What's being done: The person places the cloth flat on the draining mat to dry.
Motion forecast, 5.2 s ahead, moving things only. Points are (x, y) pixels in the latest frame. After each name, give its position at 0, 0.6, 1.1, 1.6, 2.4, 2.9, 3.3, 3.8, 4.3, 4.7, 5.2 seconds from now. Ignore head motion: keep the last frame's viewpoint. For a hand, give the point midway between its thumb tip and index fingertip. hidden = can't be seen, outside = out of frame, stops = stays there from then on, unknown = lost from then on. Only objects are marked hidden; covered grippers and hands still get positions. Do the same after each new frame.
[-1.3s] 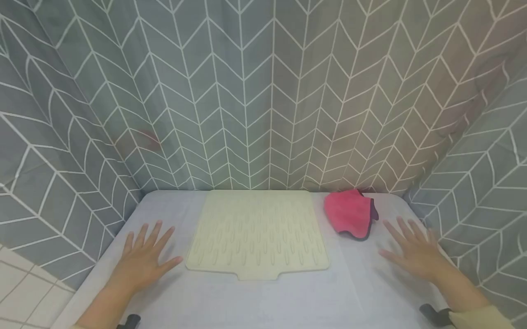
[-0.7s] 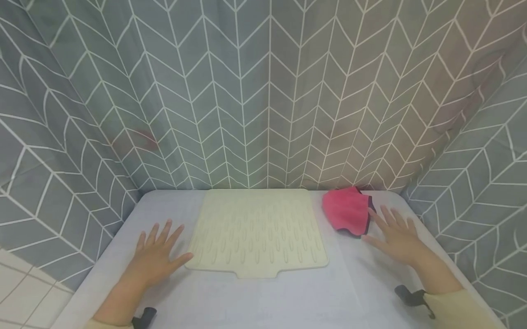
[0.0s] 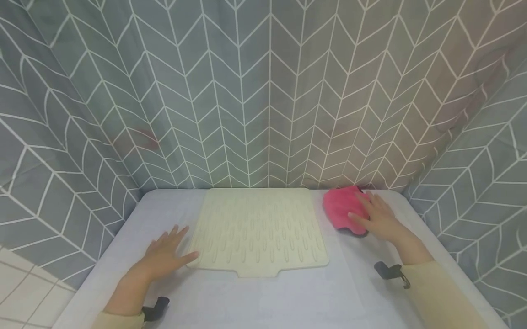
pink cloth with dark trim: (348, 210) (348, 210) (348, 210) (348, 209) (350, 209) (352, 211) (353, 212) (348, 214) (338, 209) (324, 208) (296, 207)
left hand: (188, 242) (192, 248) (192, 252) (192, 253) unknown
right hand: (354, 205) (339, 193) (328, 191) (326, 194) (330, 201) (333, 199) (336, 196) (344, 190) (342, 184) (327, 181) (296, 181)

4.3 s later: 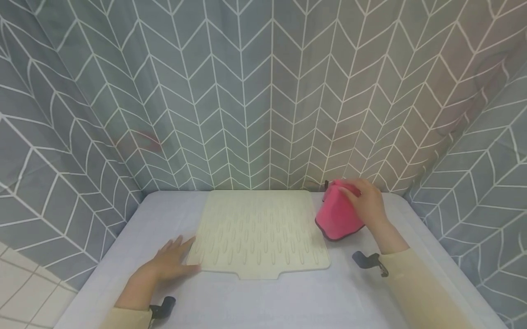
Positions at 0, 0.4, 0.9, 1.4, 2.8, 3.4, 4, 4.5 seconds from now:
pink cloth with dark trim: (339, 211) (325, 210) (297, 209) (272, 212) (257, 225) (258, 224) (260, 223) (261, 222)
right hand: (343, 186) (327, 183) (298, 183) (273, 185) (257, 214) (258, 214) (269, 201) (286, 203)

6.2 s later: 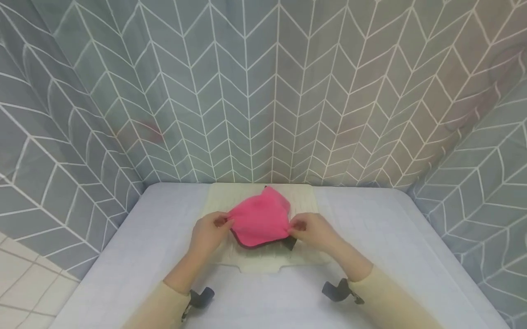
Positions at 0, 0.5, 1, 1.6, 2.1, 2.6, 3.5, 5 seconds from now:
pink cloth with dark trim: (261, 218) (255, 224) (256, 224) (259, 218) (261, 217) (261, 217) (265, 219) (267, 230)
left hand: (228, 221) (219, 224) (225, 217) (222, 207) (220, 219) (222, 228) (218, 229) (217, 246)
right hand: (287, 232) (282, 233) (280, 212) (298, 196) (297, 198) (294, 214) (304, 224) (309, 246)

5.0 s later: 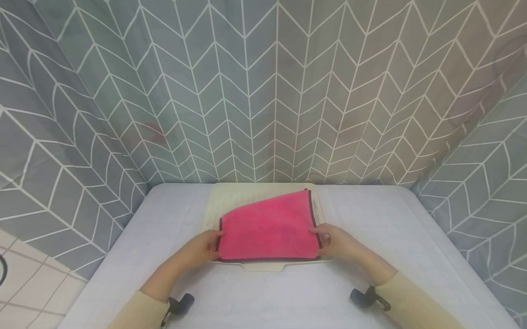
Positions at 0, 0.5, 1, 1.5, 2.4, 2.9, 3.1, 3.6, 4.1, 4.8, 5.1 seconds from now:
pink cloth with dark trim: (269, 229) (270, 229) (268, 230) (270, 230) (271, 234) (269, 234) (270, 234) (270, 228) (269, 217) stops
left hand: (220, 246) (221, 241) (222, 222) (226, 221) (222, 242) (226, 222) (229, 221) (228, 215) (226, 197) stops
right hand: (312, 244) (312, 243) (305, 210) (305, 208) (315, 234) (312, 217) (310, 216) (309, 210) (309, 193) (305, 192) (304, 194)

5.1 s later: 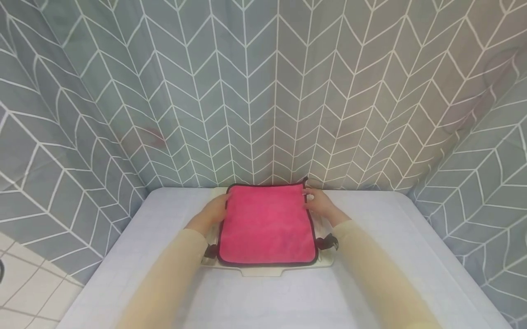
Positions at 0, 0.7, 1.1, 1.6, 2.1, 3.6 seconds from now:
left hand: (227, 201) (230, 207) (230, 207) (252, 202) (246, 206) (233, 253)
right hand: (302, 199) (300, 202) (300, 201) (286, 201) (286, 206) (298, 249)

